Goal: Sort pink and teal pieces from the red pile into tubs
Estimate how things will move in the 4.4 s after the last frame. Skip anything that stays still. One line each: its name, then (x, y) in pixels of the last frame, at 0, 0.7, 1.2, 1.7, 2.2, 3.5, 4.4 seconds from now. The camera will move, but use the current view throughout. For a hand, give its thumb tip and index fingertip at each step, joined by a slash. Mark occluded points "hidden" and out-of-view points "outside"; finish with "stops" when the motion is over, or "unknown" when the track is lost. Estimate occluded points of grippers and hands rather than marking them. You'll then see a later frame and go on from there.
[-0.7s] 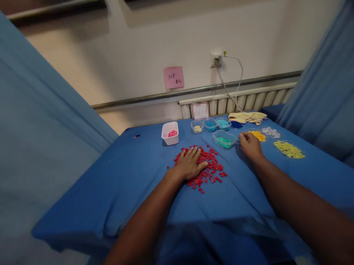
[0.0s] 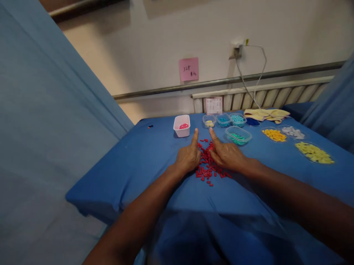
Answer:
left hand: (197, 150)/(194, 132) (195, 156)/(190, 135) (196, 156)/(192, 136) (195, 156)/(192, 136) (190, 147)/(187, 137) (202, 174)/(192, 160) (207, 185)/(210, 173)
right hand: (212, 150)/(212, 130) (218, 157)/(215, 134) (219, 152)/(217, 132) (218, 153)/(215, 133) (213, 149)/(212, 140) (207, 175)/(202, 157) (233, 181)/(225, 168)

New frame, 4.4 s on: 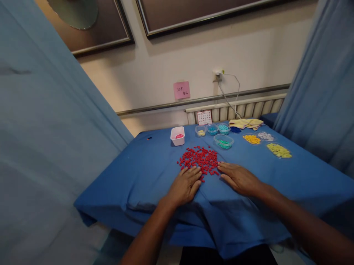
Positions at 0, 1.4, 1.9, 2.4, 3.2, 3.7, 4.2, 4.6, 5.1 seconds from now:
right hand: (221, 177)/(215, 167) (269, 160)/(284, 150) (243, 147)/(251, 132) (233, 151)/(234, 136) (203, 149)/(202, 136) (198, 168)/(191, 157) (227, 156)/(228, 143) (255, 150)/(259, 142) (266, 145)/(272, 135)

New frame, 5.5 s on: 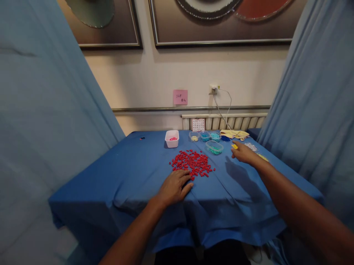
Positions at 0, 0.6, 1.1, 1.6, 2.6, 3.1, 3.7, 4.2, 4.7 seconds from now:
clear oblong tub for green pieces: (215, 147) (215, 147) (215, 147) (215, 147) (209, 147) (192, 152) (194, 146) (155, 134) (152, 144)
left hand: (193, 185)/(193, 178) (194, 187)/(194, 180) (195, 187)/(194, 180) (195, 186)/(194, 177) (183, 143)/(183, 145) (180, 144)/(183, 145) (186, 150)/(187, 147) (148, 138)/(145, 139) (146, 145)/(139, 143)
right hand: (232, 149)/(233, 141) (212, 149)/(213, 140) (197, 152)/(195, 141) (198, 165)/(196, 169) (216, 145)/(216, 150) (200, 157)/(201, 159) (204, 151)/(205, 153) (210, 150)/(210, 150) (234, 146)/(243, 144)

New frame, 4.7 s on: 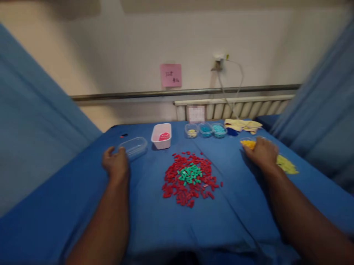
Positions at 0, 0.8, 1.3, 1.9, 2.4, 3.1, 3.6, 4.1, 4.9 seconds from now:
white rectangular tub: (161, 136) (161, 136) (161, 136) (162, 136) (155, 156) (174, 159) (171, 156) (135, 145) (131, 149)
clear oblong tub for green pieces: (133, 149) (183, 146) (182, 139) stops
clear lid for orange-yellow pieces: (248, 144) (248, 144) (248, 144) (248, 144) (248, 144) (248, 144) (248, 144) (246, 144) (224, 152)
clear lid for white pieces: (269, 141) (269, 141) (269, 141) (269, 141) (269, 141) (269, 141) (269, 141) (262, 142) (239, 146)
pile of red pieces: (190, 179) (190, 179) (190, 179) (190, 179) (190, 179) (190, 179) (190, 179) (190, 179) (199, 181)
left hand: (125, 150)/(115, 148) (174, 144)/(169, 137) (180, 145)/(177, 143) (163, 146)/(161, 147) (145, 177)/(146, 177) (166, 186)/(163, 187) (161, 183)/(158, 185) (134, 157)/(131, 158) (203, 175)/(198, 159)
right hand: (245, 144)/(257, 141) (246, 146)/(257, 145) (248, 146)/(256, 145) (246, 148)/(253, 150) (246, 148)/(253, 151) (245, 150)/(252, 150) (245, 149)/(252, 150) (240, 149)/(249, 145) (231, 157)/(236, 160)

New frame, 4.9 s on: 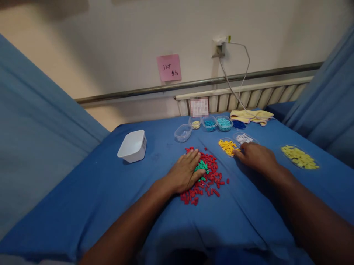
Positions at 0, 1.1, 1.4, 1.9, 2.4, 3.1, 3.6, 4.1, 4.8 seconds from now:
clear lid for orange-yellow pieces: (228, 146) (222, 149) (202, 155) (195, 161) (194, 161) (263, 127) (267, 134) stops
clear lid for white pieces: (244, 139) (245, 144) (245, 144) (245, 144) (245, 144) (245, 144) (245, 140) (215, 149) (202, 151)
pile of red pieces: (201, 177) (201, 178) (194, 182) (194, 182) (194, 182) (198, 173) stops
left hand: (205, 171)/(200, 154) (205, 183)/(201, 163) (180, 158)/(180, 150) (182, 161)/(184, 153) (187, 166)/(189, 158) (200, 178)/(202, 166) (196, 173)/(192, 157) (186, 159)/(183, 150) (187, 160)/(188, 151)
right hand: (235, 151)/(242, 154) (223, 157)/(228, 142) (209, 164)/(207, 147) (209, 165)/(199, 151) (210, 166)/(196, 156) (268, 130)/(274, 122) (239, 144)/(250, 139) (220, 154)/(218, 138) (213, 157)/(205, 144)

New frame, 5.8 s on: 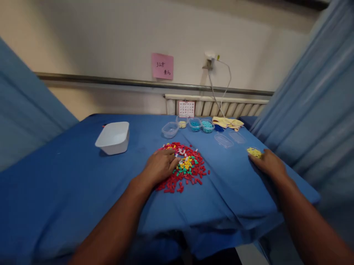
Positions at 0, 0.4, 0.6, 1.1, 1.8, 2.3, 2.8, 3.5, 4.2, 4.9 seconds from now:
clear oblong lid for pale yellow pieces: (255, 153) (208, 153) (181, 156) (167, 160) (244, 152) hidden hidden (251, 158) stops
clear tub of light teal pieces: (207, 126) (207, 126) (207, 126) (207, 126) (207, 126) (207, 126) (208, 130) (171, 158) (175, 142) (187, 153)
pile of red pieces: (183, 166) (178, 172) (178, 172) (178, 172) (182, 171) (181, 171) (176, 174) stops
left hand: (178, 161)/(175, 166) (160, 161)/(162, 162) (157, 158)/(162, 153) (164, 156)/(169, 152) (176, 158)/(173, 151) (179, 164)/(176, 168) (176, 167)/(175, 172) (151, 156)/(151, 149) (158, 154)/(161, 150) (156, 149)/(160, 154)
right hand: (247, 154)/(259, 154) (209, 159)/(213, 142) (189, 159)/(183, 143) (185, 157)/(173, 150) (242, 154)/(250, 146) (212, 133)/(215, 134) (211, 127)/(212, 127) (185, 157)/(187, 157) (186, 141)/(187, 140) (199, 154)/(200, 152)

